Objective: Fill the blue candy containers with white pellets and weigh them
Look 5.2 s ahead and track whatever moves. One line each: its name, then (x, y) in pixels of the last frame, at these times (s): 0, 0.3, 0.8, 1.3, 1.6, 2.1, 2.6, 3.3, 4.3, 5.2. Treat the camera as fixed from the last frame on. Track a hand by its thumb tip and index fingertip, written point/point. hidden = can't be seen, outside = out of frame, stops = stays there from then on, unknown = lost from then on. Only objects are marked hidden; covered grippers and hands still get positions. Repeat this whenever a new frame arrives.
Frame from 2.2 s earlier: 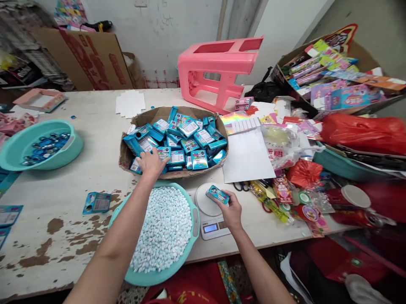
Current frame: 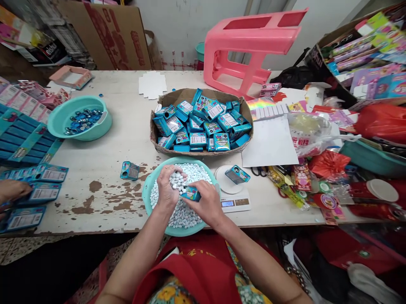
blue candy container: (190, 193) (194, 189) (196, 189) (195, 185) (209, 187) (204, 185) (190, 188) (195, 187) (203, 185) (263, 198)
left hand: (175, 167)/(175, 171) (179, 165)/(181, 171) (180, 160)/(184, 167) (181, 160)/(187, 164) (190, 168)/(188, 166) (184, 171)/(181, 177) (178, 166)/(176, 170) (184, 163)/(183, 169) (195, 162)/(194, 169) (182, 168)/(182, 176)
right hand: (186, 196)/(189, 186) (188, 195)/(190, 184) (189, 193)/(192, 182) (190, 191)/(193, 180) (204, 194)/(208, 182) (200, 191)/(204, 182) (187, 193)/(189, 183) (191, 193)/(192, 184) (192, 191)/(196, 180) (256, 203)/(261, 194)

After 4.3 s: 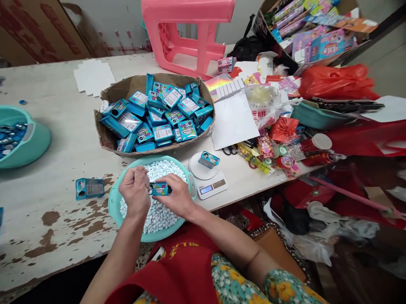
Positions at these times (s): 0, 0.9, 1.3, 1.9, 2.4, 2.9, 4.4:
blue candy container: (209, 160) (209, 160) (209, 160) (209, 160) (209, 160) (210, 159) (167, 185)
blue candy container: (159, 188) (220, 184) (234, 179) (246, 177) (244, 178) (243, 179) (204, 165)
left hand: (140, 166)/(144, 174) (143, 172)/(145, 180) (194, 136)/(194, 148) (209, 127)/(208, 138) (163, 168)/(162, 176) (212, 160)/(216, 149) (131, 175)/(141, 177)
right hand: (152, 196)/(154, 183) (220, 188)/(224, 177) (236, 180)/(240, 172) (248, 175)/(252, 170) (246, 178)/(250, 171) (244, 179)/(249, 172) (159, 196)/(163, 184)

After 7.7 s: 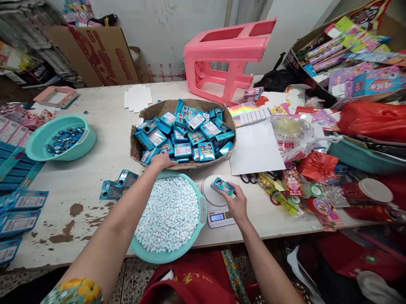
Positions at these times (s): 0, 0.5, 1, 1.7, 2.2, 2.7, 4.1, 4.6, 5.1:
blue candy container: hidden (170, 193) (174, 243) (168, 220) (168, 216) (167, 209) (185, 220) (181, 212) (168, 211)
left hand: (178, 162)/(169, 157) (156, 188)/(170, 187) (164, 201)/(160, 194) (150, 194)/(154, 192) (148, 188)/(150, 193) (145, 185)/(149, 192) (181, 190)/(179, 186) (157, 190)/(158, 193) (150, 187)/(150, 193)
right hand: (222, 189)/(229, 182) (197, 213)/(207, 190) (165, 257)/(176, 233) (165, 223)/(168, 213) (161, 221)/(165, 208) (162, 217)/(165, 205) (182, 228)/(187, 212) (178, 218)/(182, 208) (163, 218)/(168, 206)

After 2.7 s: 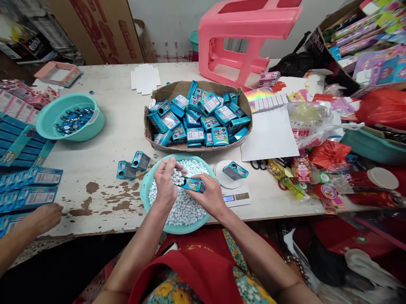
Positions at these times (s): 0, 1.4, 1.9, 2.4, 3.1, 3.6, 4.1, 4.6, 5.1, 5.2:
blue candy container: (235, 171) (235, 171) (235, 171) (235, 171) (235, 171) (235, 171) (235, 171) (235, 171) (219, 157) (215, 167)
blue candy container: (192, 184) (211, 194) (202, 189) (190, 188) (192, 188) (188, 185) (204, 193) (279, 194) (239, 170) (238, 171)
left hand: (174, 159)/(176, 167) (198, 171)/(194, 168) (180, 168)/(179, 171) (178, 162)/(178, 167) (181, 160)/(181, 167) (182, 160)/(182, 167) (186, 166)/(184, 169) (232, 167)/(229, 166) (224, 165)/(225, 160) (220, 174)/(221, 169)
right hand: (187, 191)/(190, 181) (210, 200)/(214, 187) (202, 193)/(205, 184) (189, 192)/(193, 181) (191, 190)/(194, 179) (190, 191)/(193, 180) (215, 199)/(218, 184) (288, 193)/(296, 189) (250, 171)/(254, 167) (246, 172)/(253, 165)

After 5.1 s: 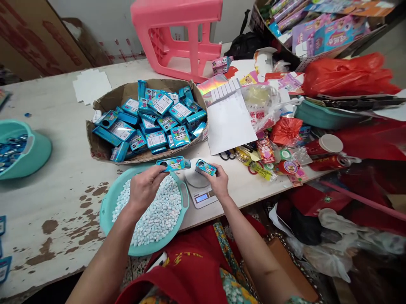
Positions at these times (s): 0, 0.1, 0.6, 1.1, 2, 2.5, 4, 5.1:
blue candy container: (173, 164) (169, 176) (159, 203) (162, 206) (239, 189) (249, 189) (247, 188) (246, 186)
left hand: (168, 176)/(168, 171) (163, 188)/(163, 182) (118, 189)/(138, 193) (135, 190)/(148, 197) (151, 167)/(154, 179) (195, 142)/(196, 152) (182, 158)/(183, 158) (210, 169)/(203, 170)
right hand: (206, 172)/(211, 165) (200, 175)/(208, 164) (147, 218)/(149, 204) (147, 219)/(152, 203) (238, 196)/(242, 189) (250, 193)/(253, 187) (248, 190)/(251, 184) (246, 189)/(249, 184)

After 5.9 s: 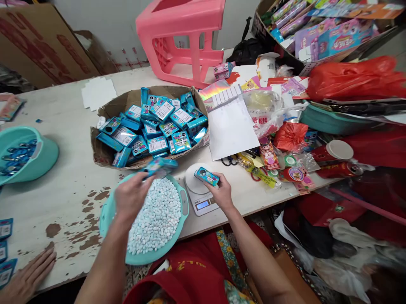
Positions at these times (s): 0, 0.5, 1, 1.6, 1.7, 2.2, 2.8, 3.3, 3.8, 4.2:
blue candy container: (207, 177) (196, 175) (196, 175) (170, 169) (144, 169) (55, 195) (7, 219) stops
blue candy container: (160, 167) (88, 198) stops
blue candy container: (198, 123) (195, 123) (193, 115) (230, 185) (229, 184) (196, 208) (170, 224) (201, 213) (180, 215) (153, 212)
left hand: (153, 177)/(148, 176) (87, 201)/(79, 211) unknown
right hand: (206, 182)/(211, 175) (194, 137)/(194, 126) (189, 122)/(195, 112) (232, 185)/(234, 179) (232, 183)/(231, 178) (186, 188)/(175, 194) (150, 211)/(152, 207) (186, 217)/(194, 202) (158, 224)/(168, 208) (135, 231)/(135, 218)

